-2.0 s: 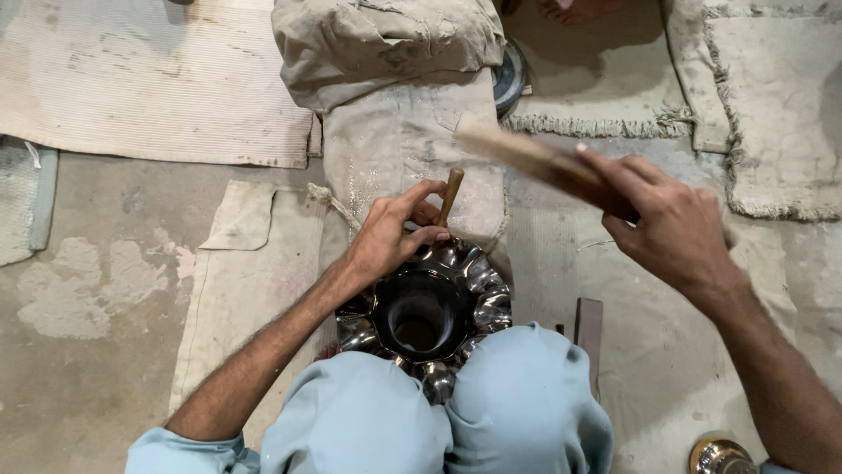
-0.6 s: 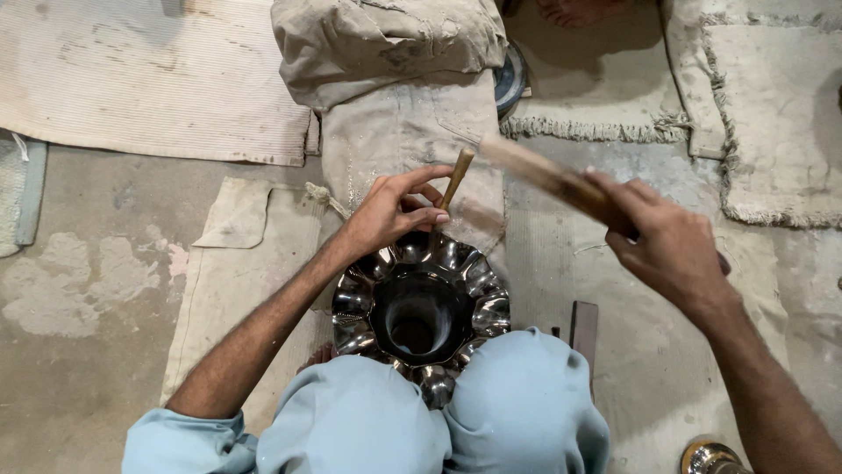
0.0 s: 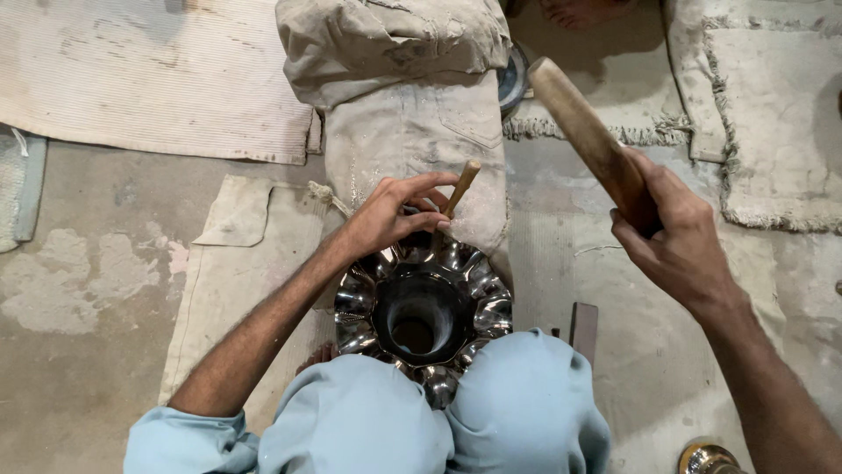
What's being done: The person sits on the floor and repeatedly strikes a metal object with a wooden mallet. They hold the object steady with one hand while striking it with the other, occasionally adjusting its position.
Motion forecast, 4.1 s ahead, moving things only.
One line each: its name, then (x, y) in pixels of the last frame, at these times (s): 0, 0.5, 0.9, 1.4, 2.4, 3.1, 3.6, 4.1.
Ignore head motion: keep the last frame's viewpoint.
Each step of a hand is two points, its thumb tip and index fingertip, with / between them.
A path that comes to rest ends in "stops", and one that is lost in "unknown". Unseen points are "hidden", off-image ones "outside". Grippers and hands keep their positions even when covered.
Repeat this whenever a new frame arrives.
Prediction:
wooden mallet stick: (608, 158) (612, 200) (606, 164) (598, 184) (603, 204) (602, 175) (595, 181) (598, 198)
left hand: (445, 223)/(459, 178) (446, 219)/(457, 173) (444, 222)/(457, 180) (444, 223)/(457, 177) (446, 230)/(460, 187) (443, 229)/(456, 189) (441, 229)/(453, 191) (441, 232)/(451, 194)
right hand: (613, 215)/(626, 145) (624, 230)/(609, 172) (617, 216)/(623, 147) (619, 223)/(618, 159) (617, 230)/(593, 177) (618, 219)/(617, 149) (613, 220)/(605, 155) (612, 223)/(589, 166)

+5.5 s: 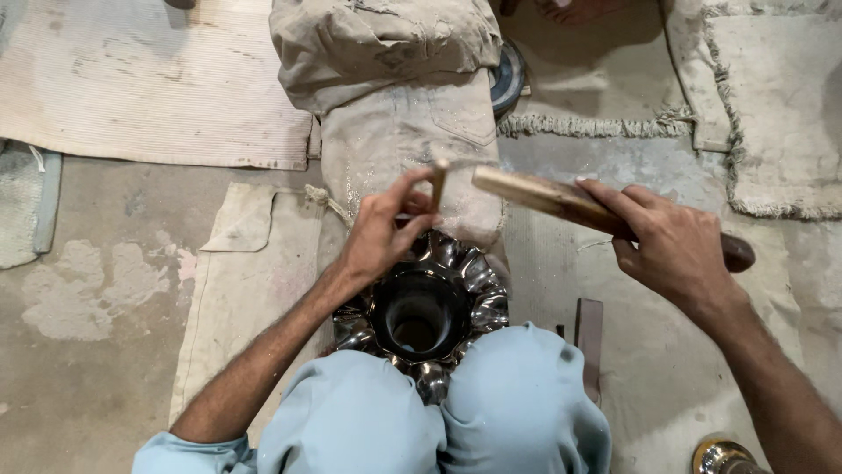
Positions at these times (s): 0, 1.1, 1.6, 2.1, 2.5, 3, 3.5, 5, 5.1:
wooden mallet stick: (608, 215) (605, 163) (604, 170) (599, 153) (610, 177) (599, 164) (602, 158) (604, 189) (592, 162)
left hand: (436, 208)/(441, 171) (442, 215)/(437, 168) (443, 218)/(438, 173) (443, 217)/(442, 174) (446, 221)/(448, 177) (445, 223)/(444, 180) (445, 221)/(446, 177) (446, 231)/(446, 184) (447, 232)/(447, 185)
right hand: (622, 234)/(588, 183) (612, 193)/(575, 138) (619, 200)/(579, 144) (617, 191)/(596, 128) (619, 201)/(585, 149) (611, 206)/(589, 141) (625, 199)/(609, 133) (610, 209)/(578, 160) (609, 206)/(603, 139)

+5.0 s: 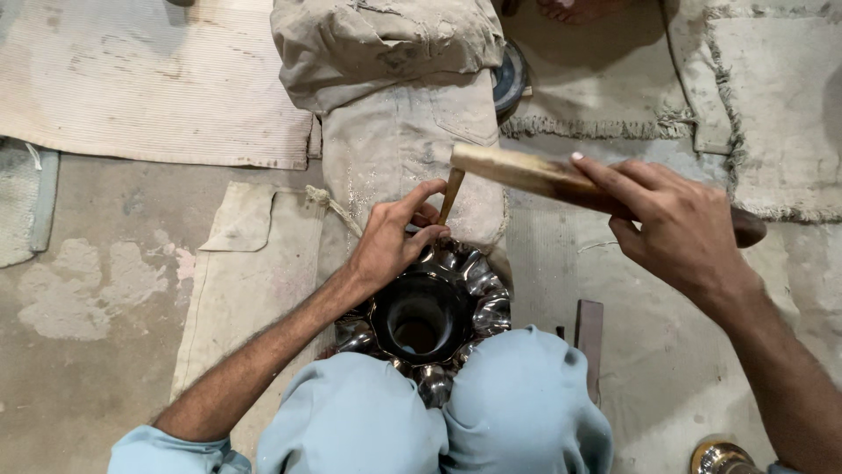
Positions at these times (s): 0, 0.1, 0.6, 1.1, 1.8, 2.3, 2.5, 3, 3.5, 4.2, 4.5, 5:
wooden mallet stick: (605, 191) (593, 164) (594, 166) (593, 168) (528, 311) hidden hidden hidden (530, 318) (606, 246) (594, 182) (597, 160)
small brass-colored chisel: (449, 199) (448, 200) (448, 201) (450, 205) (298, 262) (325, 274) (336, 313) (289, 263) (400, 174) (432, 175) (439, 174) (442, 176)
left hand: (447, 231)/(446, 184) (447, 232)/(448, 185) (447, 234)/(447, 187) (444, 237)/(450, 192) (321, 273)/(319, 286) (342, 285)/(336, 309) (349, 330)/(343, 340) (298, 273)/(307, 285) (418, 197)/(407, 159) (438, 207)/(431, 160) (439, 207)/(435, 159) (439, 210)/(436, 165)
right hand: (611, 211)/(579, 161) (610, 207)/(604, 140) (609, 213)/(603, 146) (601, 219)/(601, 150) (521, 325)/(530, 303) (524, 349)/(506, 350) (536, 306)/(510, 314) (542, 298)/(519, 298) (526, 326)/(533, 327) (594, 276)/(605, 246) (592, 227)/(607, 175) (604, 192)/(581, 126)

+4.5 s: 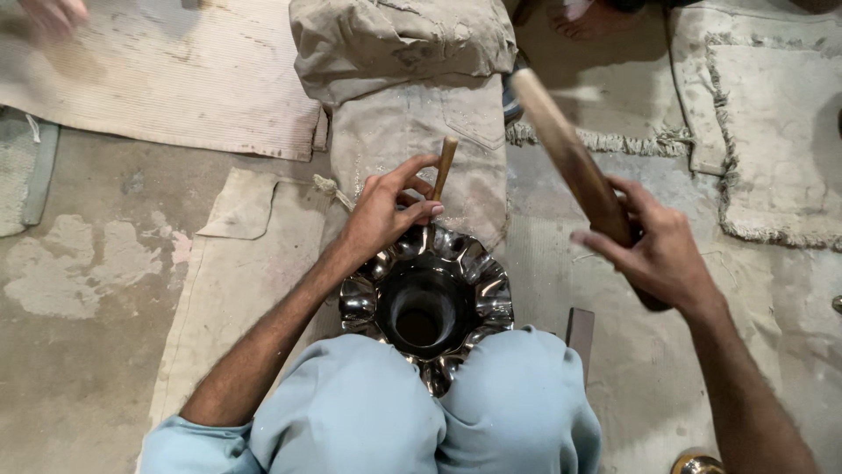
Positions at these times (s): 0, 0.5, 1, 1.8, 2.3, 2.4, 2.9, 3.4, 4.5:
wooden mallet stick: (592, 194) (597, 172) (589, 167) (577, 167) (584, 192) (580, 183) (595, 198) (579, 216) (596, 182)
small brass-colored chisel: (441, 175) (444, 178) (438, 183) (441, 192) (446, 202) (444, 203) (453, 207) (439, 178) (455, 190)
left hand: (439, 208)/(438, 161) (439, 211)/(439, 167) (439, 216)/(437, 173) (440, 225)/(440, 181) (438, 231)/(444, 189) (438, 231)/(447, 190) (440, 234)/(455, 199) (437, 210)/(438, 165) (442, 220)/(456, 173)
right hand: (587, 238)/(605, 188) (602, 203)/(584, 138) (599, 196)/(581, 135) (600, 210)/(574, 152) (599, 215)/(578, 159) (599, 214)/(587, 153) (596, 229)/(599, 169) (600, 259)/(591, 204) (616, 221)/(611, 159)

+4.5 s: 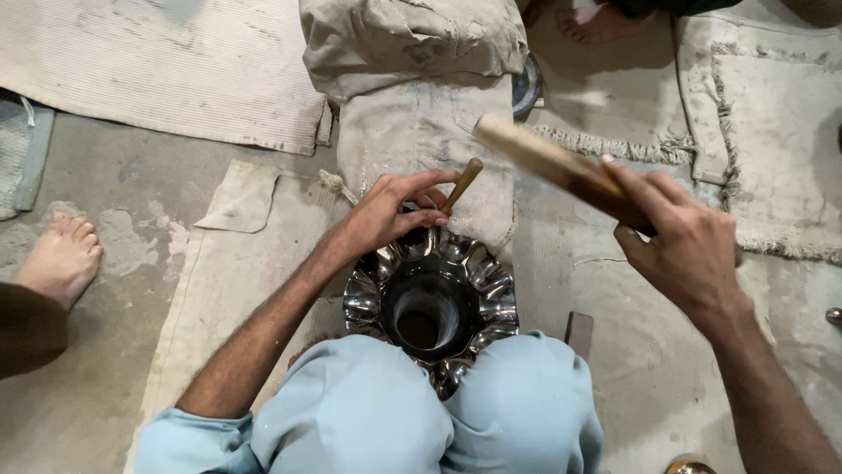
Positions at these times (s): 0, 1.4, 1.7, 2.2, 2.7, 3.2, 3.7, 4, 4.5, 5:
wooden mallet stick: (599, 187) (610, 203) (605, 200) (602, 204) (601, 203) (598, 206) (591, 182) (587, 174) (596, 194) (591, 200)
small brass-colored chisel: (458, 190) (450, 195) (452, 197) (449, 199) (447, 200) (445, 200) (442, 203) (441, 203) (423, 181) (419, 180)
left hand: (444, 220)/(459, 173) (436, 219)/(452, 175) (438, 222)/(452, 177) (437, 224)/(450, 180) (437, 228)/(448, 184) (439, 229)/(445, 188) (438, 233)/(442, 188) (437, 235)/(441, 188) (430, 209)/(424, 161) (431, 208)/(417, 162)
right hand: (618, 227)/(615, 164) (620, 224)/(603, 170) (619, 225)/(597, 175) (614, 227)/(592, 172) (610, 225)/(589, 170) (610, 227)/(590, 171) (606, 229)/(586, 172) (608, 230)/(596, 169) (610, 230)/(589, 167) (597, 211)/(561, 175)

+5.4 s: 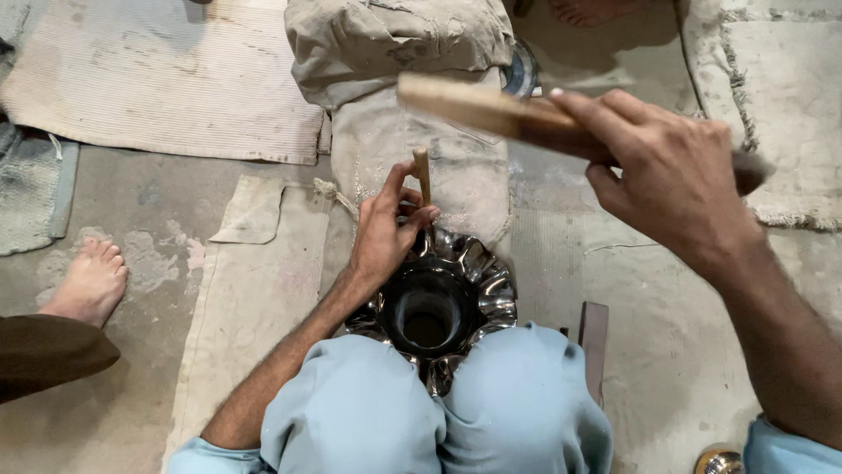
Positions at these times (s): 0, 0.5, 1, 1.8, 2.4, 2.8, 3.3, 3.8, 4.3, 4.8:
wooden mallet stick: (581, 134) (590, 148) (598, 158) (604, 162) (601, 167) (579, 144) (569, 154) (572, 152) (574, 159) (578, 162)
small brass-colored chisel: (425, 183) (428, 184) (429, 188) (430, 191) (429, 192) (430, 193) (435, 197) stops
left hand: (438, 209)/(422, 169) (438, 211)/(428, 169) (439, 213)/(428, 171) (436, 218)/(429, 174) (436, 219)/(430, 175) (435, 220)/(432, 177) (436, 224)/(434, 178) (438, 226)/(438, 181) (441, 229)/(438, 184) (437, 233)/(437, 183)
right hand: (601, 160)/(571, 101) (605, 166)/(575, 110) (597, 175)/(567, 130) (604, 179)/(569, 132) (606, 184)/(569, 136) (605, 191)/(585, 125) (599, 202)/(581, 140) (605, 205)/(586, 145) (607, 213)/(582, 157) (607, 218)/(586, 155)

